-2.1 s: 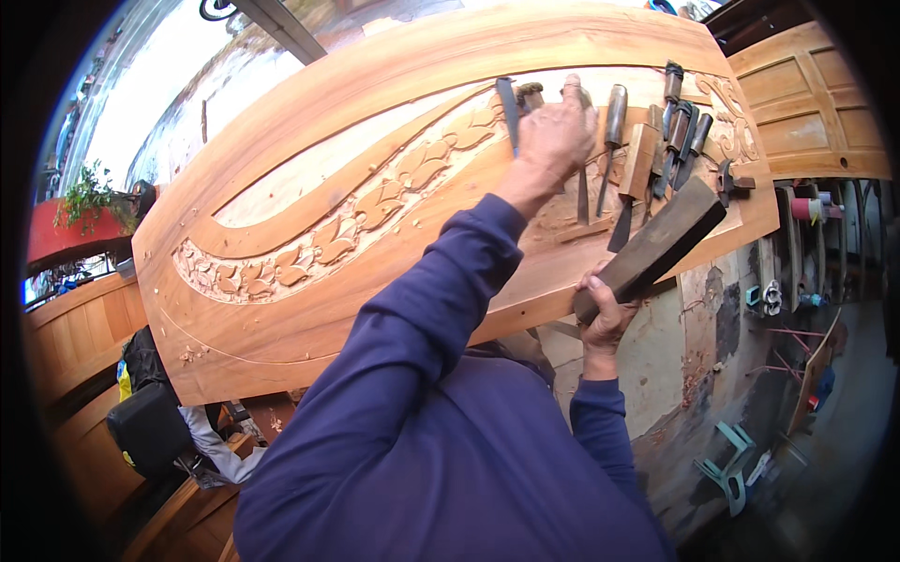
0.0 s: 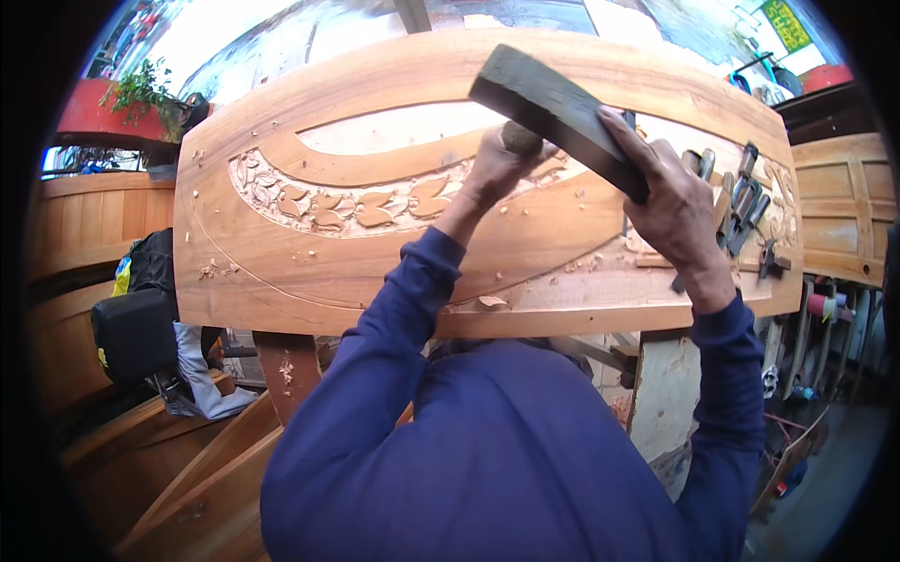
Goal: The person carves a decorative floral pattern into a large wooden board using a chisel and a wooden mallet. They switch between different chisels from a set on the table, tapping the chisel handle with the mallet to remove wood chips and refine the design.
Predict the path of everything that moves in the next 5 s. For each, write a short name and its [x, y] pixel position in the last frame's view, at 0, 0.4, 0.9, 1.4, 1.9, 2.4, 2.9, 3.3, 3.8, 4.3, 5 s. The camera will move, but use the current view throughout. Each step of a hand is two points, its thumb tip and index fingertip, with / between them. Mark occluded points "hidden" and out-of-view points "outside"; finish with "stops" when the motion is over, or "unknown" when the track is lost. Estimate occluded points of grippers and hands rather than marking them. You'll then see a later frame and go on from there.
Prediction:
dark wooden block mallet: [560, 119] [660, 142] [563, 130] [680, 132] [575, 148] [670, 228] [674, 281] [666, 282] [668, 284] [682, 290] [679, 288]
narrow chisel with wooden handle: [519, 145] [495, 138] [532, 140] [528, 136] [537, 154] [468, 128] [508, 232] [513, 248] [524, 272] [501, 297] [493, 152]
left hand: [556, 138]/[548, 136] [529, 118]/[511, 132] [562, 146]/[551, 142] [561, 133]/[540, 137] [572, 165]/[561, 159] [492, 101]/[481, 121] [507, 227]/[514, 187] [519, 241]/[536, 203] [542, 268]/[556, 232] [521, 318]/[535, 263] [516, 154]/[520, 145]
right hand: [631, 184]/[602, 118] [663, 222]/[694, 152] [648, 188]/[637, 125] [667, 218]/[704, 153] [635, 219]/[634, 154] [623, 290]/[671, 256] [622, 320]/[646, 297] [615, 325]/[642, 298] [623, 320]/[642, 300] [633, 311]/[656, 296] [632, 311]/[653, 295]

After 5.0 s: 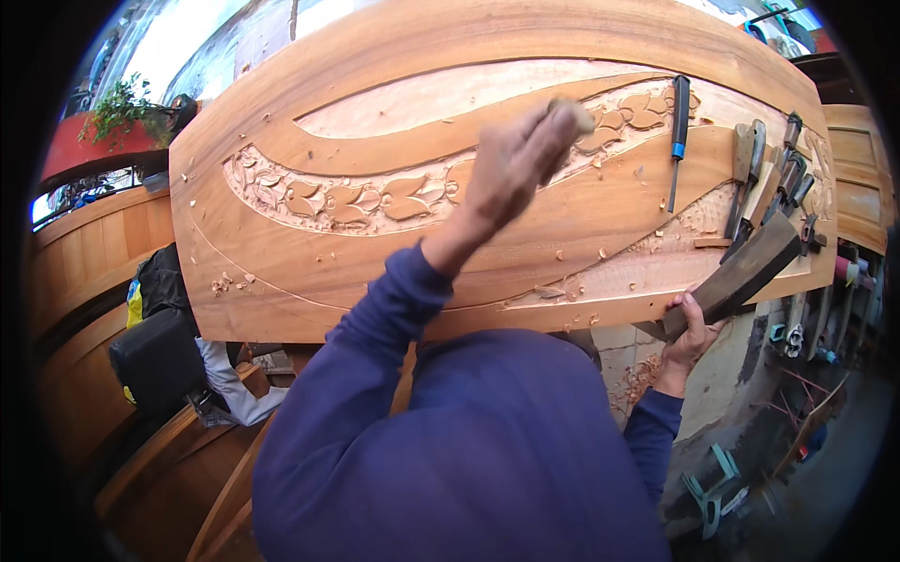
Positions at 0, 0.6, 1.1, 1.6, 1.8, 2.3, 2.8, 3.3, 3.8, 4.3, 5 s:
dark wooden block mallet: [737, 274] [738, 275] [738, 276] [740, 276] [813, 278] [592, 121] [795, 193] [588, 146] [696, 197] [694, 245] [693, 245]
narrow chisel with wooden handle: [555, 133] [572, 114] [548, 112] [528, 112] [526, 117] [538, 127] [540, 115] [472, 107] [405, 106] [453, 117] [506, 96]
left hand: [590, 139]/[583, 123] [637, 111]/[618, 124] [609, 93]/[580, 109] [586, 94]/[563, 105] [581, 100]/[562, 115] [578, 125]/[573, 122] [584, 110]/[561, 123] [588, 129]/[566, 139] [403, 59]/[404, 93] [512, 122]/[458, 72] [535, 59]/[543, 63]
right hand: [691, 297]/[710, 279] [693, 295]/[719, 274] [693, 295]/[719, 275] [690, 295]/[718, 277] [740, 287]/[785, 273] [662, 219]/[654, 133] [730, 252]/[785, 210] [676, 237]/[688, 178] [660, 276]/[716, 229] [633, 296]/[664, 273] [632, 297]/[664, 273]

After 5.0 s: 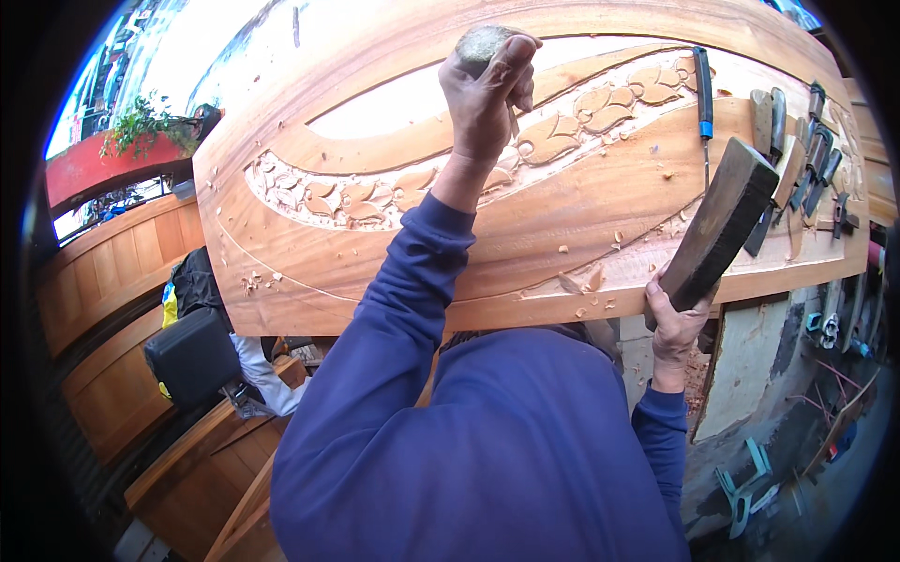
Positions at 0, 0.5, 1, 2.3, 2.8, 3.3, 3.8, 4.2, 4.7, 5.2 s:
dark wooden block mallet: [717, 228] [718, 227] [766, 207] hidden [587, 73] [776, 97] [587, 85] [633, 68] [806, 92] [644, 150]
narrow chisel with wooden handle: [495, 81] [495, 89] [503, 82] [519, 77] [517, 89] [509, 77] [506, 109] [522, 65] [507, 122] [565, 255]
left hand: [516, 39]/[532, 43] [504, 41]/[520, 56] [541, 43]/[534, 68] [558, 64]/[529, 74] [560, 78]/[545, 68] [555, 60]/[528, 68] [558, 91]/[537, 96] [563, 57]/[544, 66] [550, 101]/[532, 108] [609, 258]/[581, 254]
right hand: [654, 285]/[688, 258] [657, 285]/[684, 261] [694, 266]/[726, 239] unknown

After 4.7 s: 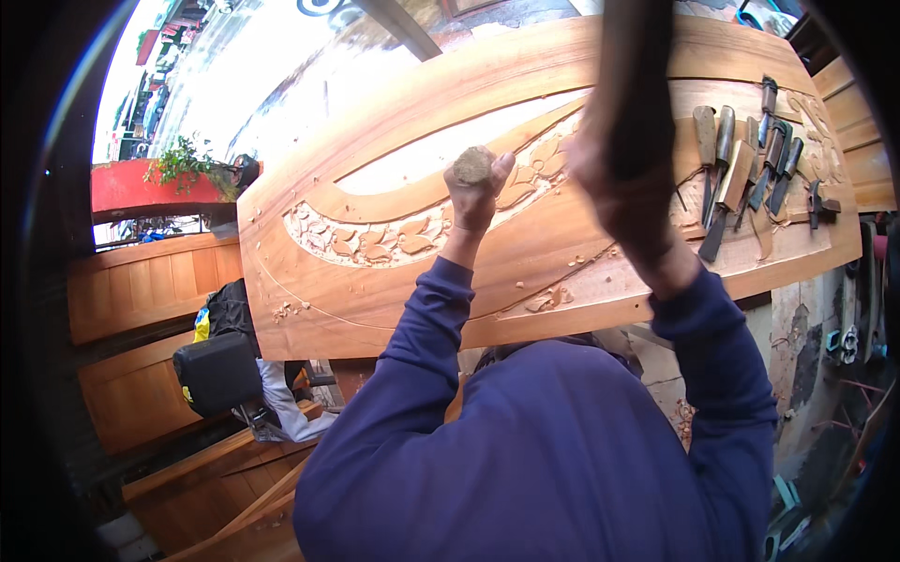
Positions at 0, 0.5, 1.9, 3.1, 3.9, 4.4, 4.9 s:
dark wooden block mallet: [633, 77] [575, 179] [644, 276] [636, 287] [678, 285] [675, 280] [693, 230]
narrow chisel with wooden handle: [475, 174] [526, 276] [572, 150] [687, 168] stops
wide chisel with wooden handle: [706, 155] [706, 155] [706, 155] [624, 72] [449, 110] [446, 115] [468, 104]
left hand: [506, 155]/[495, 162] [561, 273]/[537, 272] [604, 144]/[567, 79] [634, 68]/[615, 13] [456, 81]/[495, 91] [428, 88]/[481, 93] [492, 64]/[506, 75]
right hand: [581, 144]/[597, 73] [610, 240]/[611, 181] [656, 321]/[689, 287] [658, 327]/[685, 288] [638, 310]/[652, 304] [637, 306]/[651, 301] [651, 266]/[671, 253]

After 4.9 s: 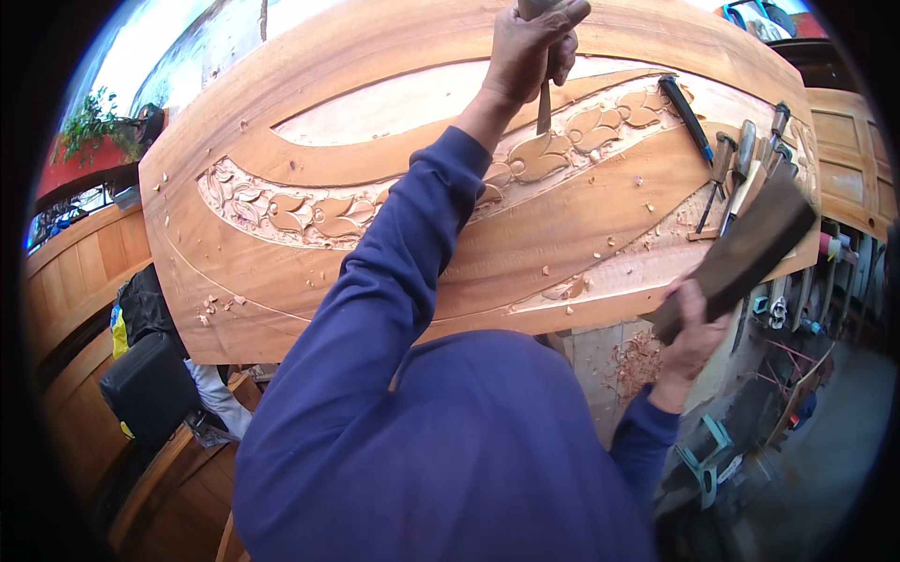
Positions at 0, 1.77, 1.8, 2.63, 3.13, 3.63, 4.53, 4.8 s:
dark wooden block mallet: [738, 256] [614, 31] [611, 45] hidden [871, 191] [787, 174] [696, 170] [674, 241]
wide chisel with wooden handle: [543, 49] [552, 77] [553, 81] [552, 65] [547, 66] [544, 70] [471, 105] [559, 21]
left hand: [568, 5]/[571, 22] [601, 75]/[589, 71] [601, 73]/[590, 69] [603, 47]/[588, 51] [603, 49]/[581, 61] [595, 57]/[578, 53] [503, 78]/[481, 82] outside
right hand: [696, 281]/[708, 267] [703, 127]/[678, 34] [701, 132]/[675, 40] [836, 148]/[848, 112] unknown

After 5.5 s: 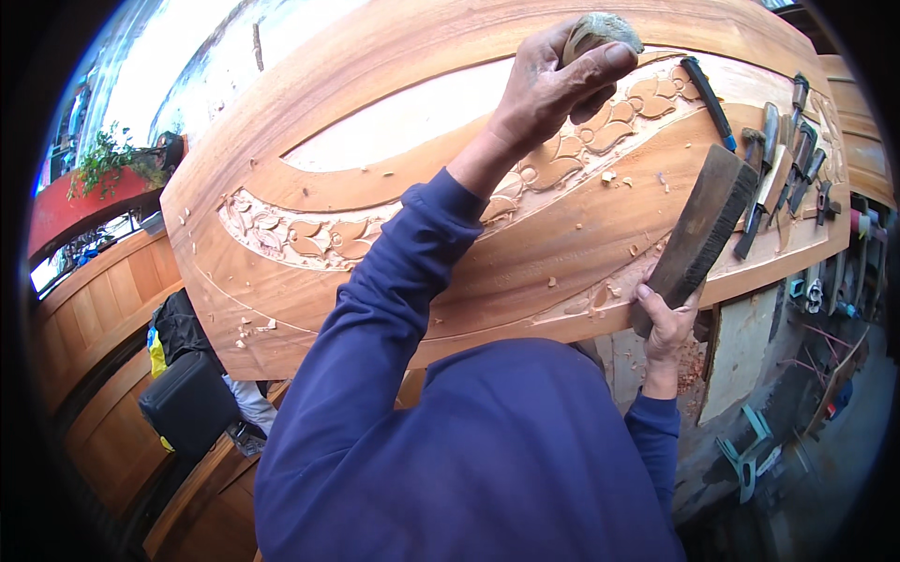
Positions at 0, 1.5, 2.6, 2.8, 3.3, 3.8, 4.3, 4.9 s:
dark wooden block mallet: [697, 236] [688, 107] [681, 113] [745, 219] [739, 251] [735, 244] [739, 247] [745, 255]
wide chisel with wooden handle: [584, 63] [574, 94] [534, 124] [512, 232] [533, 184] [600, 200] [683, 120] [466, 267]
left hand: [630, 54]/[629, 65] [629, 120]/[610, 101] [584, 140]/[556, 134] [567, 256]/[539, 241] [546, 195]/[548, 149] [641, 192]/[640, 166] [719, 122]/[714, 106] [513, 251]/[520, 206]
right hand: [644, 290]/[668, 262] [705, 219]/[754, 142] [698, 215]/[751, 149] [682, 270]/[720, 237] [681, 291]/[697, 269] [678, 289]/[690, 268] [685, 281]/[704, 253] [696, 285]/[712, 250]

